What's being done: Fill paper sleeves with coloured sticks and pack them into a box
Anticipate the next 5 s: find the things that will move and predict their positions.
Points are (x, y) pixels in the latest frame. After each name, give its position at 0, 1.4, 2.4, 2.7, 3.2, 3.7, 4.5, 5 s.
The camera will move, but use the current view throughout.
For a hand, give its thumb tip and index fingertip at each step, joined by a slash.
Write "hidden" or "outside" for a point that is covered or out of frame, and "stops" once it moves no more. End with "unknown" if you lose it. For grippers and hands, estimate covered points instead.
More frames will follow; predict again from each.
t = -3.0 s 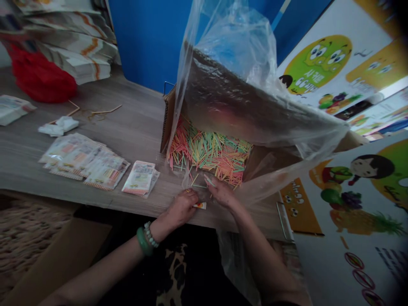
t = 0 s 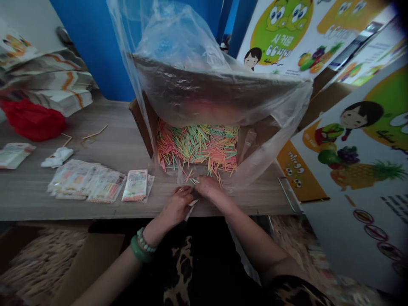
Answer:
printed packet sleeve: (191, 208) (183, 184) (178, 189) (180, 184) (179, 184) (180, 183) (174, 179) (140, 182)
small bunch of coloured sticks: (194, 181) (190, 176) (198, 173) (190, 167) (180, 179) (180, 179) hidden hidden
left hand: (192, 203)/(195, 204) (186, 177)/(187, 174) (182, 182)/(180, 184) (184, 185)/(177, 192) (185, 186)/(180, 192) (185, 184)/(178, 193) (173, 178)/(178, 172) unknown
right hand: (194, 184)/(195, 185) (192, 176)/(190, 177) (200, 162)/(200, 165) (195, 155)/(194, 159) (184, 169)/(183, 172) (182, 170)/(183, 175) (183, 179)/(184, 182) (155, 196)/(157, 199)

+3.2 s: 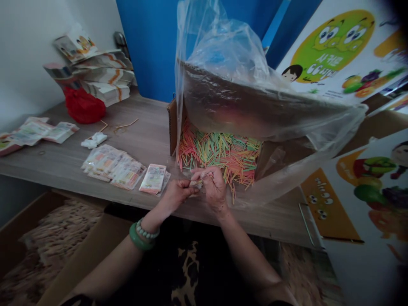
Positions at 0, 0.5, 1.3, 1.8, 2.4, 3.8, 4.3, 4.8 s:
printed packet sleeve: (195, 186) (197, 186) (192, 180) (161, 176) (129, 172) (126, 172) stops
printed packet sleeve: (153, 178) (153, 178) (153, 178) (152, 178) (151, 179) (209, 205) stops
left hand: (200, 189)/(194, 194) (200, 188)/(192, 195) (192, 179)/(196, 174) unknown
right hand: (205, 173)/(203, 175) (202, 173)/(202, 179) (200, 182)/(200, 186) (170, 193)/(171, 196) (159, 181)/(167, 180) (224, 188)/(228, 187) (223, 176)/(230, 175) (232, 174)/(230, 173)

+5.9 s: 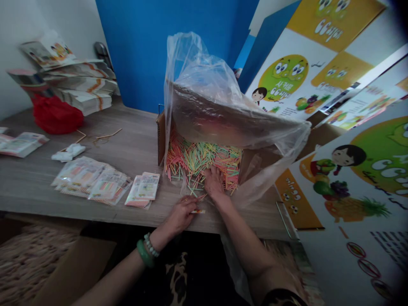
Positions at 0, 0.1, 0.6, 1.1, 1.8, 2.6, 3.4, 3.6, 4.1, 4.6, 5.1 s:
printed packet sleeve: (198, 211) (198, 211) (198, 212) (185, 188) (180, 187) (175, 188) (177, 189) (178, 191) (176, 190) (172, 188) (172, 189)
small bunch of coloured sticks: hidden hidden hidden hidden hidden (190, 185) (180, 181) (179, 185) (178, 183) (182, 183) (187, 183)
left hand: (192, 211)/(198, 214) (192, 211)/(197, 214) (193, 213)/(199, 214) (188, 191)/(191, 190) (184, 182)/(183, 184) (177, 187)/(174, 192) (180, 188)/(174, 195) (181, 190)/(177, 197) (174, 189)/(170, 196) (174, 186)/(174, 186) (171, 187)/(165, 195)
right hand: (207, 174)/(204, 172) (208, 173)/(204, 171) (207, 171)/(204, 173) (180, 187)/(179, 186) (188, 185)/(184, 185) (192, 179)/(189, 181) (186, 175)/(182, 177) (183, 176)/(180, 178) (187, 177)/(183, 176) (177, 186)/(173, 185) (189, 171)/(188, 173)

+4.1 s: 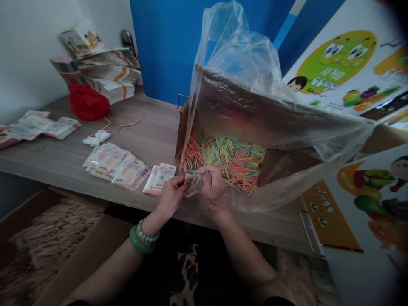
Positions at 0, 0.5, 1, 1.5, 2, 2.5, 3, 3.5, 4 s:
printed packet sleeve: (193, 184) (187, 182) (189, 183) (190, 189) (193, 195) (193, 194) (189, 187) (174, 183) (107, 159)
small bunch of coloured sticks: (196, 178) (200, 178) (204, 178) (198, 178) (197, 181) (196, 182) hidden hidden hidden
left hand: (190, 183)/(186, 190) (191, 180)/(190, 180) (188, 181)/(182, 188) (192, 183)/(185, 192) (196, 190)/(191, 195) (199, 191)/(195, 194) (191, 181)/(195, 181) (176, 181)/(178, 184) (121, 158)/(123, 161)
right hand: (205, 172)/(201, 171) (192, 180)/(189, 179) (208, 167)/(206, 168) (205, 168)/(199, 171) (204, 166)/(202, 168) (197, 169)/(199, 173) (201, 175)/(194, 170) (182, 188)/(182, 191) (169, 180)/(171, 184)

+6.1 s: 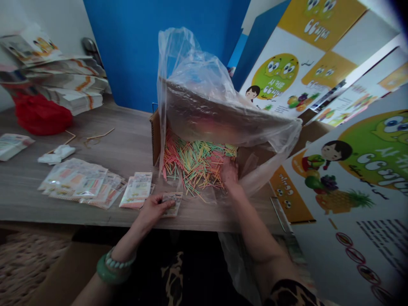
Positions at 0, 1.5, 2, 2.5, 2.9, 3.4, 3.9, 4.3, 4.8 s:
printed packet sleeve: (171, 204) (176, 200) (179, 207) (182, 213) (173, 194) (176, 192) (174, 194) (172, 197) (173, 201)
small bunch of coloured sticks: hidden hidden hidden hidden hidden (187, 183) (186, 184) (190, 179) (179, 184)
right hand: (225, 165)/(221, 161) (190, 177)/(189, 179) (190, 191)/(187, 189) (190, 179)/(188, 179) (184, 185)/(180, 180) (186, 182)/(183, 181) (184, 184)/(181, 183) (194, 166)/(194, 169) (183, 173)/(181, 177)

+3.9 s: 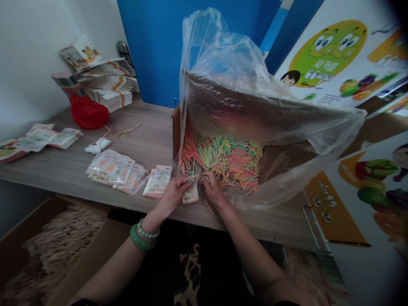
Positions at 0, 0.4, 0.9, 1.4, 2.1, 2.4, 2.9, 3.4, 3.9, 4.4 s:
printed packet sleeve: (191, 190) (189, 192) (191, 196) (189, 198) (190, 199) (191, 200) (189, 190) (205, 178) (207, 183) (119, 167)
small bunch of coloured sticks: (203, 180) (208, 177) (196, 181) (195, 182) (195, 184) (196, 185) (191, 180) hidden hidden hidden
left hand: (195, 184)/(195, 186) (194, 187)/(187, 192) (197, 189)/(191, 194) (195, 191)/(191, 194) (194, 192)/(190, 198) (194, 193)/(191, 198) (194, 183)/(193, 180) (212, 170)/(212, 174) (212, 173)/(212, 173) (131, 165)/(131, 158)
right hand: (202, 181)/(199, 179) (213, 163)/(212, 166) (201, 170)/(199, 174) (204, 172)/(201, 176) (199, 173)/(197, 177) (200, 173)/(198, 176) (197, 175)/(193, 176) (210, 169)/(207, 164) (212, 179)/(213, 182) (168, 186)/(171, 188)

